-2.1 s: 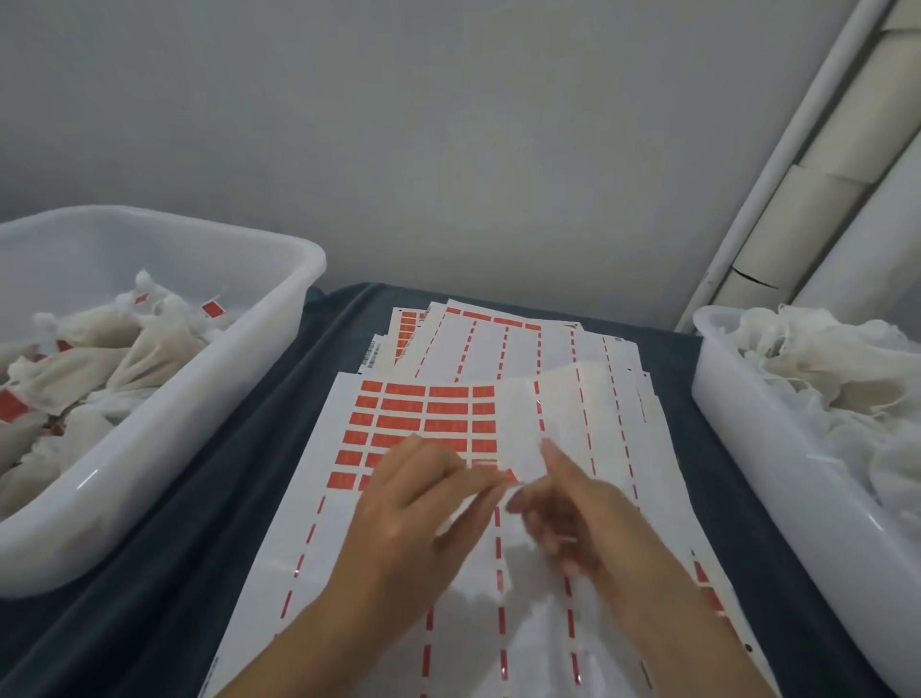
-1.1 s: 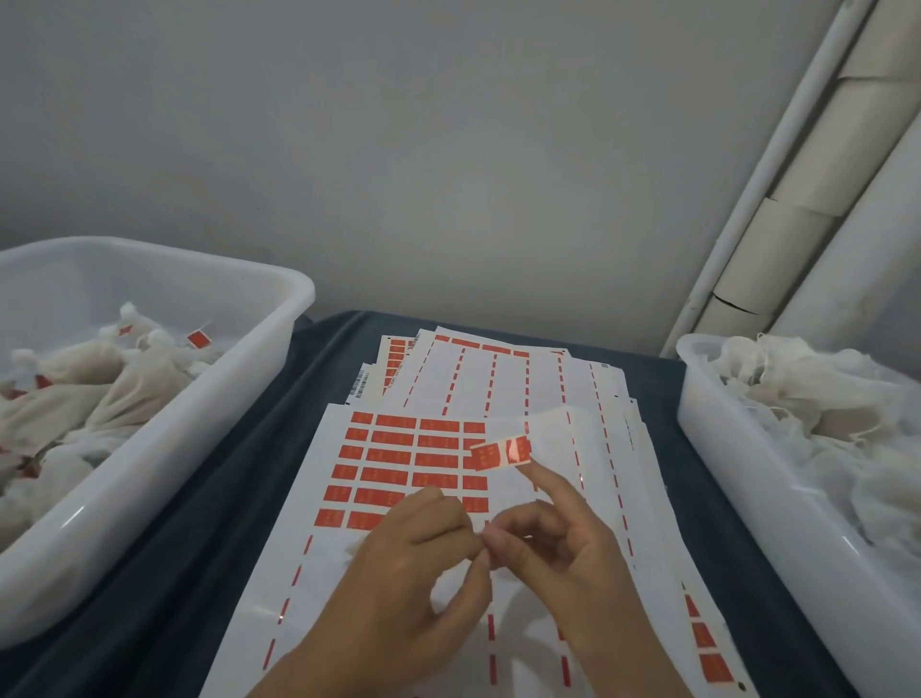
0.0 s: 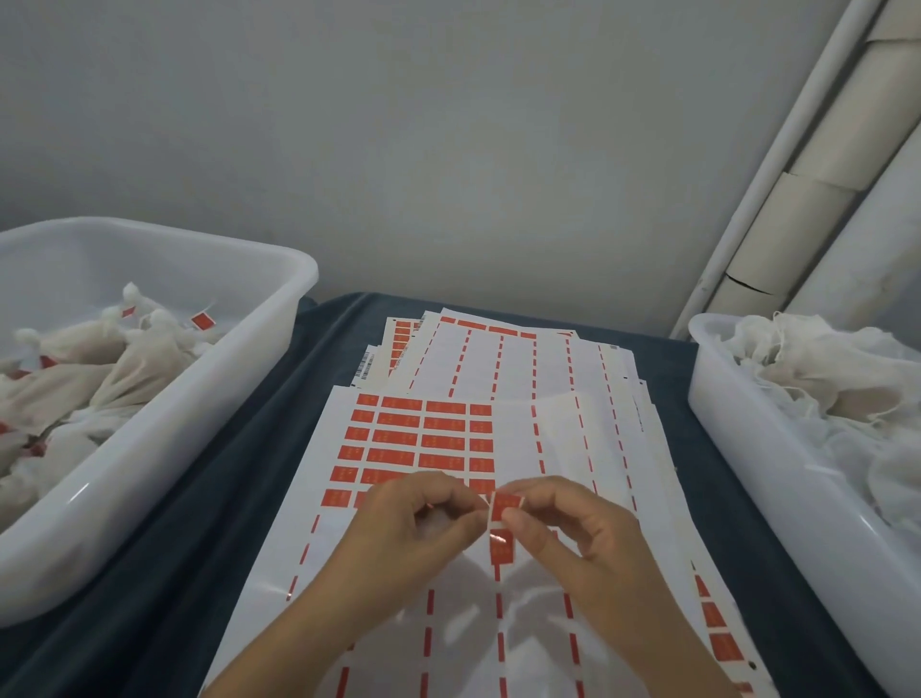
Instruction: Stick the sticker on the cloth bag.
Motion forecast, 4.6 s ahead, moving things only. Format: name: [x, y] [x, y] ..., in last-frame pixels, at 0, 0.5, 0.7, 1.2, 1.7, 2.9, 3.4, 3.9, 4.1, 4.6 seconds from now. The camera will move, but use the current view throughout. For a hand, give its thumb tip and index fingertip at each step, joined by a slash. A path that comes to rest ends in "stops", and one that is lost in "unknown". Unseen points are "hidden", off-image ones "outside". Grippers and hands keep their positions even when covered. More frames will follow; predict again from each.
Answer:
red two-part sticker: [504, 527] [503, 524] [502, 519] [503, 528] [496, 513] [515, 502] [506, 505] [506, 504] [497, 491] [506, 493]
small white cloth bag: hidden hidden hidden hidden hidden [470, 576] hidden hidden hidden [468, 604]
left hand: [489, 502]/[491, 521] [499, 506]/[498, 526] [499, 507]/[501, 528] [511, 519]/[506, 540] [496, 506]/[493, 529] [487, 494]/[499, 436] [520, 534]/[532, 486] [502, 525]/[508, 495] [510, 504]/[517, 489] [493, 496]/[506, 526]
right hand: [506, 517]/[493, 507] [504, 520]/[493, 506] [498, 527]/[494, 507] [501, 530]/[497, 518] [502, 521]/[497, 472] [529, 498]/[518, 505] [510, 498]/[505, 497] [511, 499]/[518, 496] [535, 471]/[550, 445] [517, 508]/[511, 484]

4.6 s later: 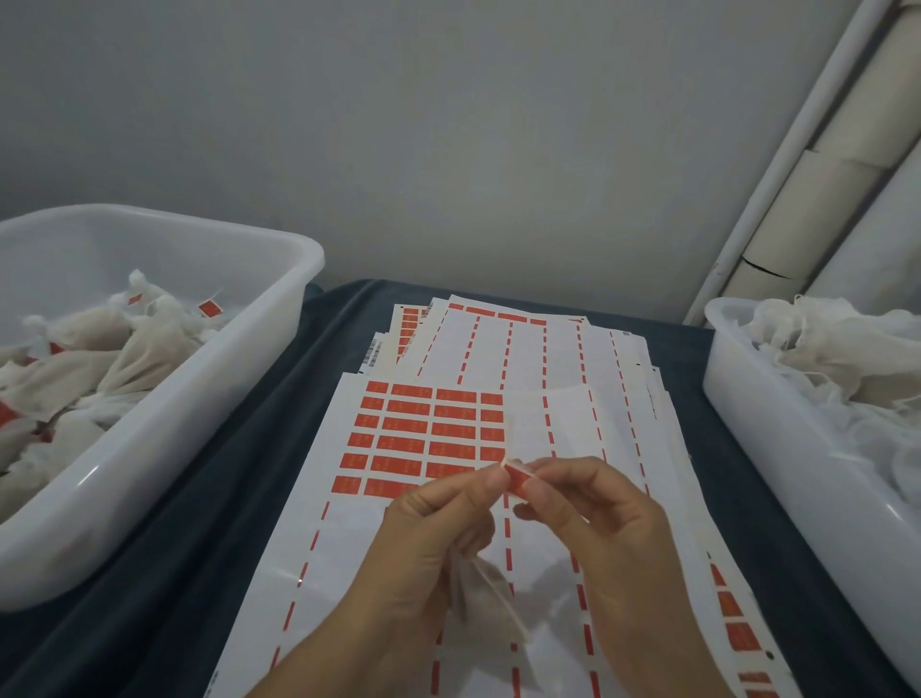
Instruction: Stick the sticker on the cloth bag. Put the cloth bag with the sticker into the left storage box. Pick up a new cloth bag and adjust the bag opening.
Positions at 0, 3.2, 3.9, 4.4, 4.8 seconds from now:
small white cloth bag: [478, 590] [21, 347] stops
small white cloth bag: hidden hidden [477, 495] [470, 534] [495, 512]

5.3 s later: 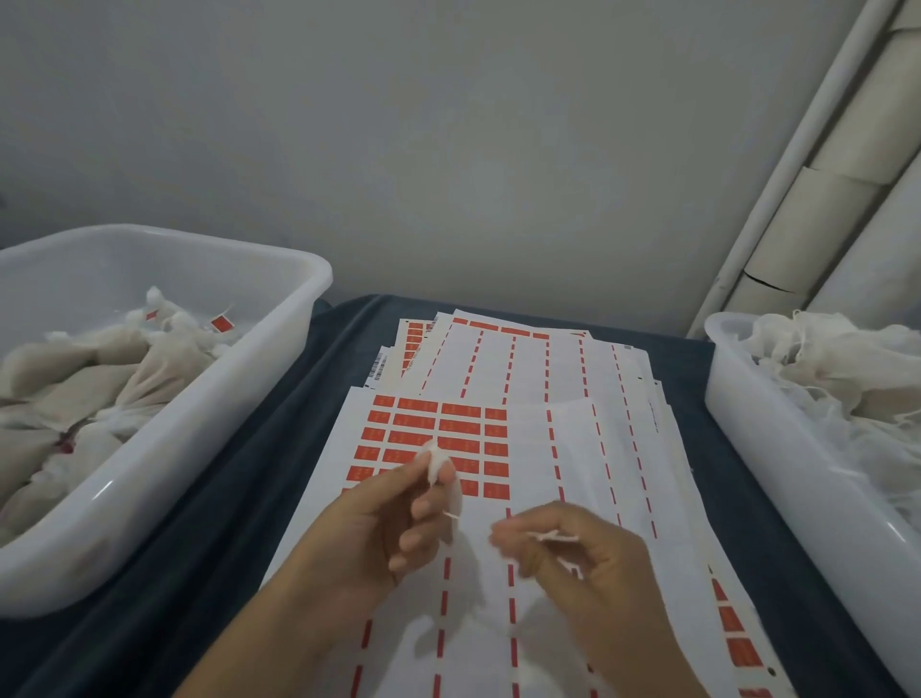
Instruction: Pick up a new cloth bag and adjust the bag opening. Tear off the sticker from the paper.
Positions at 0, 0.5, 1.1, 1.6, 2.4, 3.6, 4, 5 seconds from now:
small white cloth bag: [436, 489] [512, 566] [510, 574] [498, 574] [541, 594] [533, 583] [534, 595] [384, 525]
left hand: [438, 464]/[459, 495] [536, 548]/[536, 581] [523, 549]/[527, 567] [497, 522]/[503, 570] [493, 513]/[481, 476] [488, 505]/[510, 551] [418, 450]/[448, 448] [520, 485]/[515, 447]
right hand: [499, 541]/[485, 535] [526, 517]/[510, 510] [519, 525]/[492, 519] [495, 542]/[474, 507] [508, 515]/[483, 534] [523, 508]/[495, 504] [517, 514]/[487, 480] [551, 502]/[563, 492]

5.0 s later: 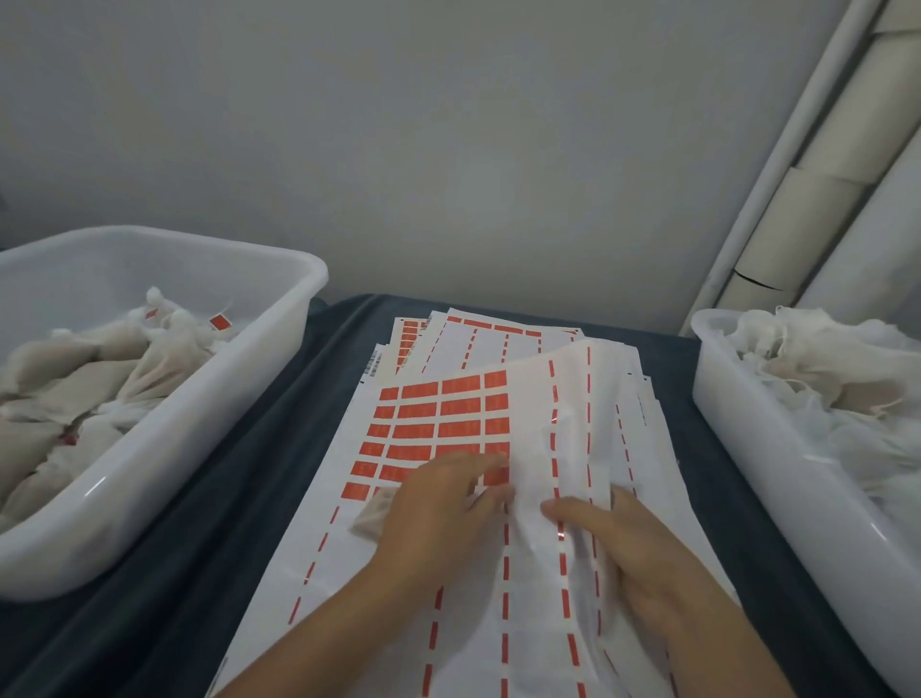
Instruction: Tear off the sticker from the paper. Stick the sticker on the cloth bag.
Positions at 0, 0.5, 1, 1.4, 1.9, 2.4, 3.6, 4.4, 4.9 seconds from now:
small white cloth bag: [377, 514] [365, 507] [356, 508] [349, 510] [330, 517] hidden hidden hidden hidden
white sheet of red stickers: [482, 518] [479, 513] [477, 509] [475, 511] [476, 510] [459, 530] stops
red two-part sticker: [492, 476] [485, 461] [479, 457] [474, 461] [449, 440] [491, 467] [547, 391] [585, 378] [579, 380]
left hand: [508, 475]/[504, 439] [499, 470]/[492, 445] [491, 462]/[490, 470] [504, 470]/[494, 459] [455, 432]/[445, 434] [513, 465]/[516, 447] [550, 538]/[535, 424] [511, 489]/[517, 484] [513, 486]/[521, 482]
right hand: [537, 490]/[550, 481] [537, 483]/[537, 471] [541, 485]/[541, 472] [541, 481]/[546, 471] [551, 476]/[558, 462] [564, 455]/[547, 483] [515, 505]/[553, 413] [538, 482]/[587, 396] [517, 504]/[564, 409]

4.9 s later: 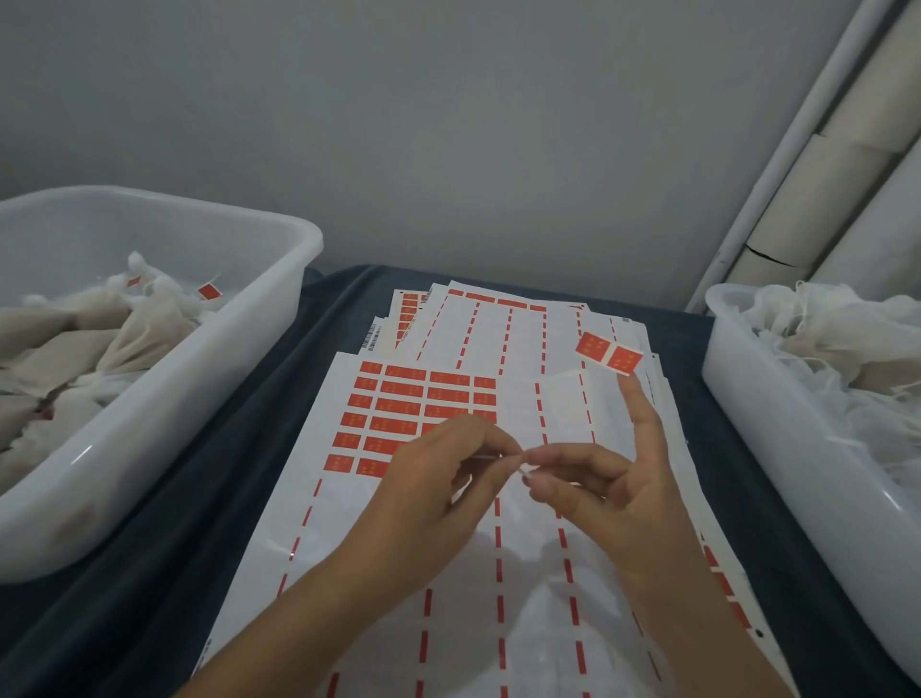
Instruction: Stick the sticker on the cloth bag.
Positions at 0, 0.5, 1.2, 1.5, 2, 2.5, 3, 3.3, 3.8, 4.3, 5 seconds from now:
small white cloth bag: hidden hidden [447, 481] [450, 482] [454, 485] [436, 541] [438, 544] [461, 486] [463, 524] [465, 567] [465, 568]
red two-part sticker: [609, 354] [601, 364] [521, 489] [525, 485] [528, 485] [519, 465] [531, 462] [537, 460] [538, 465] [530, 457] [533, 459]
left hand: [524, 468]/[534, 464] [530, 467]/[548, 447] [511, 463]/[516, 475] [517, 470]/[518, 481] [530, 476]/[527, 491] [523, 460]/[525, 464] [522, 467]/[533, 474] [552, 478]/[560, 420] [540, 473]/[535, 447] [522, 464]/[532, 446] [525, 469]/[538, 448]
right hand: [528, 486]/[579, 386] [540, 475]/[583, 390] [529, 488]/[519, 473] [522, 490]/[523, 468] [523, 494]/[528, 470] [541, 480]/[529, 448] [554, 466]/[540, 459] [568, 457]/[542, 458] [545, 466]/[546, 462] [545, 477]/[539, 450] [550, 477]/[539, 450]

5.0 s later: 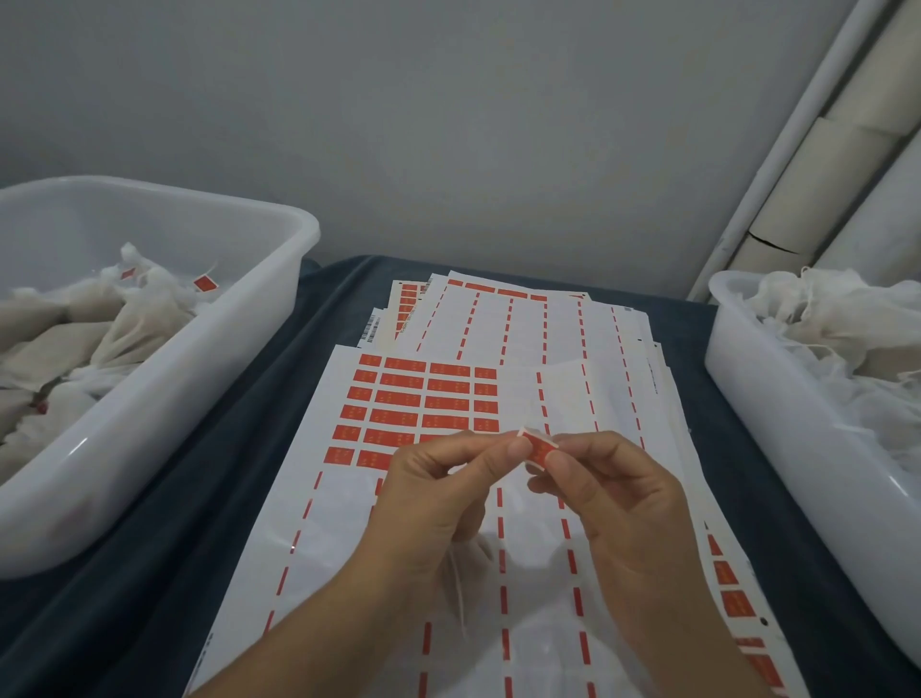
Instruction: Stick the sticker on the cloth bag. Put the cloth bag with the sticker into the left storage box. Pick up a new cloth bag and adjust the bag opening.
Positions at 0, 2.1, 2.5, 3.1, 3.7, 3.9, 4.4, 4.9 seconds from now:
small white cloth bag: [468, 558] [183, 294] stops
small white cloth bag: hidden hidden hidden hidden [507, 462] [505, 459] [511, 478] [484, 478]

